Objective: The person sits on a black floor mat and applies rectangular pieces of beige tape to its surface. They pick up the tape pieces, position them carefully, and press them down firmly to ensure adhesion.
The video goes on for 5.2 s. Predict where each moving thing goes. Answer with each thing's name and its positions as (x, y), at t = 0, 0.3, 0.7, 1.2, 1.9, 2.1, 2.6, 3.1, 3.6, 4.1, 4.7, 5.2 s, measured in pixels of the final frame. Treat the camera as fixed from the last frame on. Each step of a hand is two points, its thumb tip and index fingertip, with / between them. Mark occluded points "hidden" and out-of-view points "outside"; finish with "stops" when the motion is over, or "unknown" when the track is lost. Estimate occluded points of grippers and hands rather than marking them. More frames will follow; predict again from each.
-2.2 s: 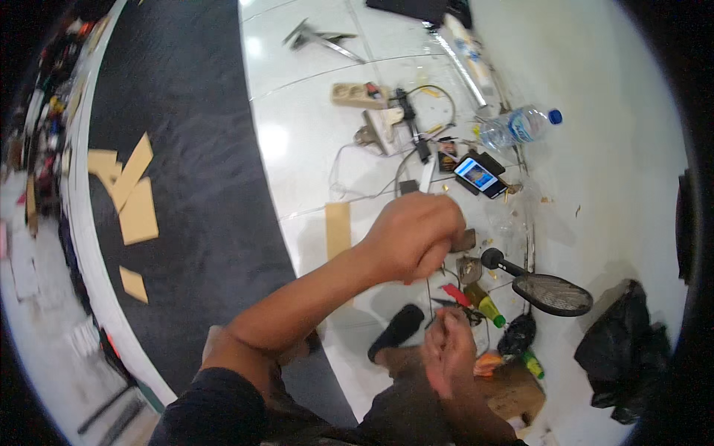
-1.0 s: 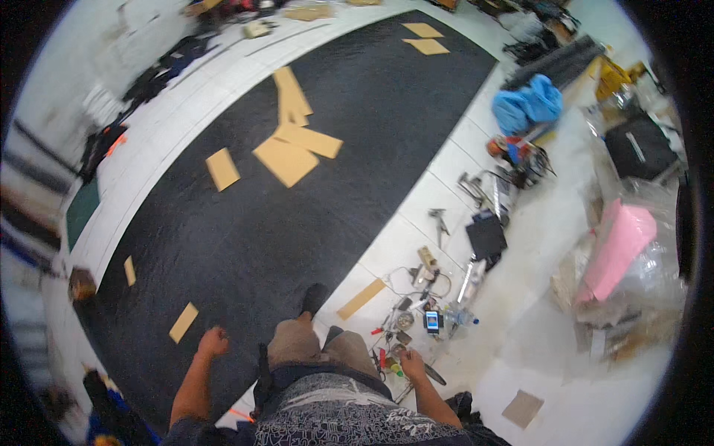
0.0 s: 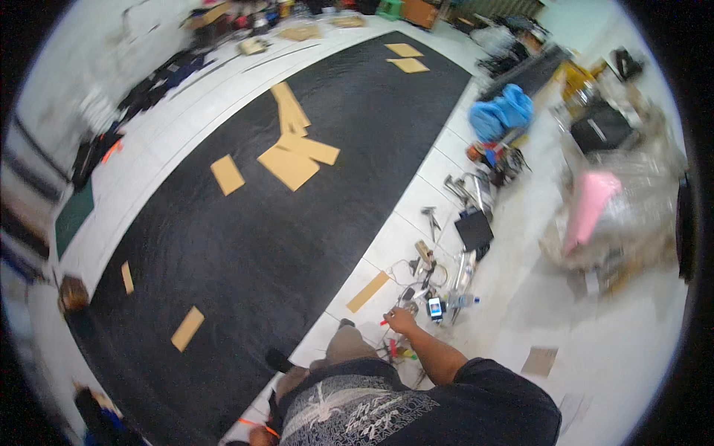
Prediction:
wide beige rectangular strip: (187, 329) (187, 329) (187, 329) (187, 329) (187, 329) (199, 324) (200, 323) (202, 328) (201, 335) (237, 299) (313, 275) (326, 240)
thin marking pen: hidden hidden hidden hidden hidden (261, 334) (260, 334) (262, 338) (259, 337) (261, 328) (299, 309) (340, 276)
left hand: (260, 419)/(261, 422) (219, 401)/(217, 401) (194, 379)/(195, 382) (207, 364)/(207, 364) (196, 318)/(193, 308) (203, 318)/(197, 299) (203, 327)/(197, 311) (202, 331)/(196, 314) (200, 327)/(199, 323) (228, 304)/(234, 301) (286, 274)/(288, 275) (320, 222)/(317, 226)
right hand: (384, 318)/(391, 318) (340, 346)/(348, 347) (350, 358)/(357, 360) (320, 333)/(327, 335) (249, 333)/(252, 336) (253, 332)/(255, 335) (250, 334)/(253, 336) (251, 339)/(254, 341) (249, 337)/(252, 339) (252, 326)/(254, 329) (290, 301)/(296, 305) (302, 266)/(308, 271)

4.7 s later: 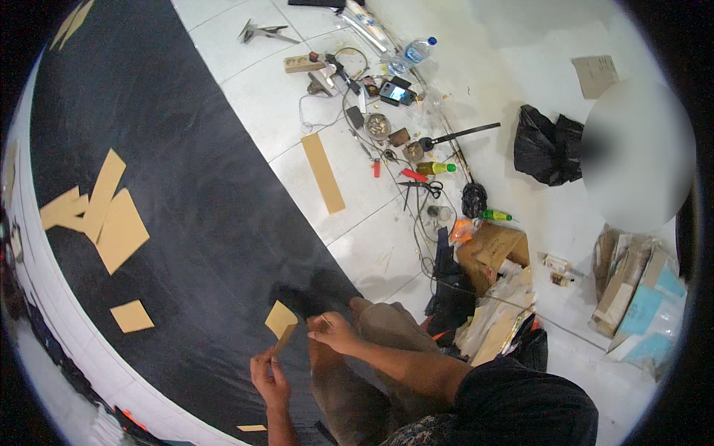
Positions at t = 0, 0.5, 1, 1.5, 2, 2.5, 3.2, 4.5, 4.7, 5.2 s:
wide beige rectangular strip: (281, 323) (215, 313) (185, 162) (210, 90) (209, 94) (198, 112) (237, 273) (435, 230) (455, 252) (418, 344)
thin marking pen: (321, 321) (283, 234) (257, 158) (241, 105) (241, 108) hidden hidden hidden hidden hidden
left hand: (272, 359)/(273, 353) (185, 311)/(192, 315) (160, 238)/(155, 231) (307, 192)/(292, 183) (289, 157)/(274, 150) (299, 147)/(283, 144) (316, 267)/(309, 261) (457, 420)/(436, 417) (437, 427)/(421, 424) (391, 436)/(386, 433)
right hand: (308, 336)/(314, 322) (261, 333)/(268, 314) (241, 203)/(246, 203) (230, 114)/(237, 115) (232, 115)/(239, 118) (228, 126)/(234, 126) (259, 235)/(263, 232) (435, 197)/(440, 194) (456, 221)/(455, 216) (433, 318)/(435, 309)

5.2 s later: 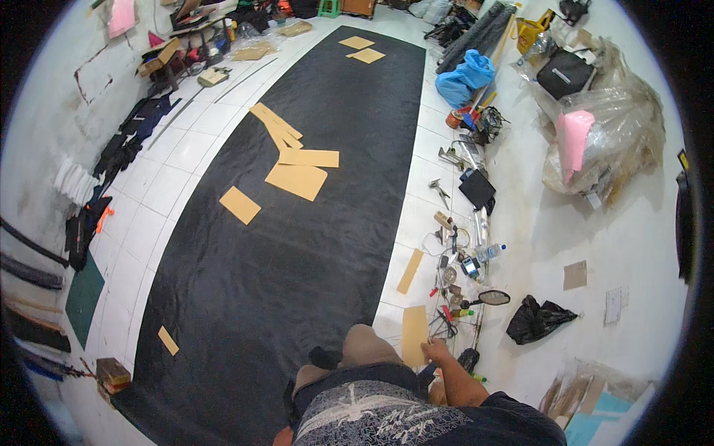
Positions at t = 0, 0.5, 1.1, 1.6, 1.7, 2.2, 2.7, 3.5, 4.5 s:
wide beige rectangular strip: (414, 334) (422, 352) (429, 354) (430, 351) (429, 348) (429, 348) (439, 350) (429, 351) (422, 356)
left hand: (296, 429)/(293, 426) (296, 418)/(293, 418) (292, 392)/(284, 391) (295, 395)/(287, 395) (297, 398)/(289, 399) (304, 398)/(294, 398) (318, 403)/(308, 405) (309, 413)/(301, 413) (293, 394)/(292, 399)
right hand: (422, 346)/(424, 348) (423, 350)/(427, 350) (434, 357)/(438, 358) (435, 355)/(438, 356) (435, 354)/(439, 354) (442, 347)/(443, 347) (447, 344)/(448, 346) (435, 348)/(439, 350) (430, 355)/(433, 356)

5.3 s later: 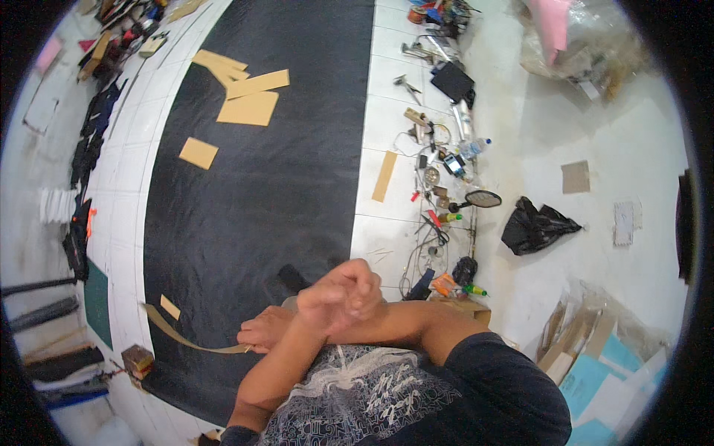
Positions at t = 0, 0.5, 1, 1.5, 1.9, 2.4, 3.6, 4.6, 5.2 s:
wide beige rectangular strip: (184, 340) (250, 291) (251, 275) (251, 270) (257, 255) (257, 255) (257, 255) hidden hidden
long narrow beige strip: (384, 176) (384, 176) (384, 176) (384, 176) (384, 176) (379, 177) (384, 184) (380, 104) (380, 56)
left hand: (337, 292)/(364, 291) (277, 324)/(280, 321) (304, 325)/(294, 320) (303, 319)/(290, 319) (307, 321)/(292, 320) (310, 311)/(298, 312) (309, 268)/(291, 268) (290, 133)/(291, 142) (316, 91)/(318, 103)
right hand: (254, 350)/(251, 341) (274, 284)/(273, 280) (259, 282)/(257, 280) (274, 275)/(273, 274) (366, 216)/(378, 218) (376, 209)/(387, 216) (385, 224)/(390, 226) (383, 150)/(385, 155) (376, 95)/(379, 101)

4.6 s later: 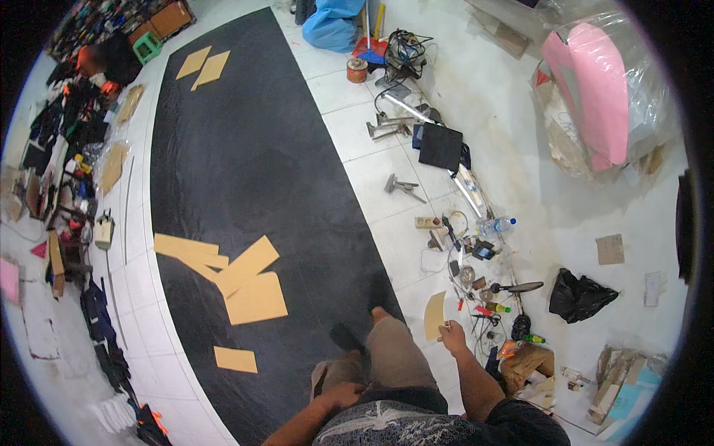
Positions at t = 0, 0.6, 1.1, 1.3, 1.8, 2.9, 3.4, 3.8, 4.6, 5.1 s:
long narrow beige strip: (434, 316) (398, 232) (359, 201) (354, 195) (356, 212) stops
thin marking pen: hidden (413, 261) (394, 246) (388, 242) (377, 232) stops
left hand: (364, 395)/(364, 390) (364, 349)/(369, 349) (350, 295)/(347, 296) (326, 248)/(322, 244) (351, 228)/(345, 212) (360, 231)/(353, 211) (355, 223)/(348, 202) stops
right hand: (441, 328)/(443, 327) (407, 263)/(410, 264) (369, 215)/(369, 216) (369, 213)/(369, 214) (370, 236)/(374, 233) (371, 243)/(373, 235) stops

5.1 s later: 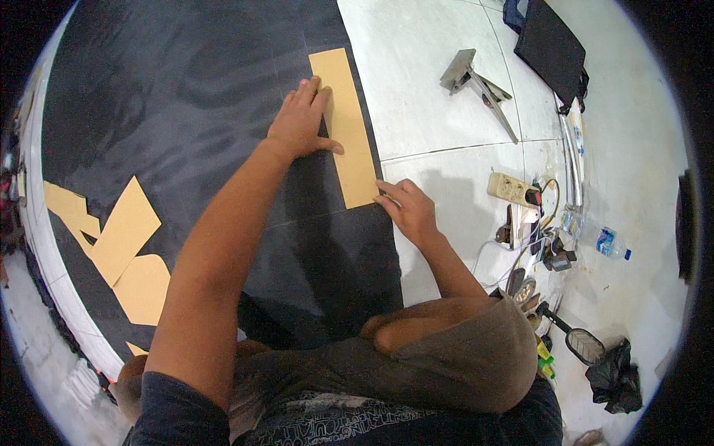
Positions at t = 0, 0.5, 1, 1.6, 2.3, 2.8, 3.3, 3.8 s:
thin marking pen: (385, 187) (383, 189) (344, 42) (321, 49) (353, 43) (351, 60) hidden hidden
left hand: (335, 150)/(325, 86) (342, 134)/(327, 83) (341, 137)/(336, 76) (340, 137)/(334, 74) (340, 137)/(338, 71) stops
right hand: (380, 200)/(381, 184) (383, 194)/(385, 182) (340, 41)/(336, 44) (322, 50)/(321, 50) (351, 44)/(350, 46) (352, 68)/(352, 65) (358, 102)/(357, 95) (368, 141)/(366, 133)

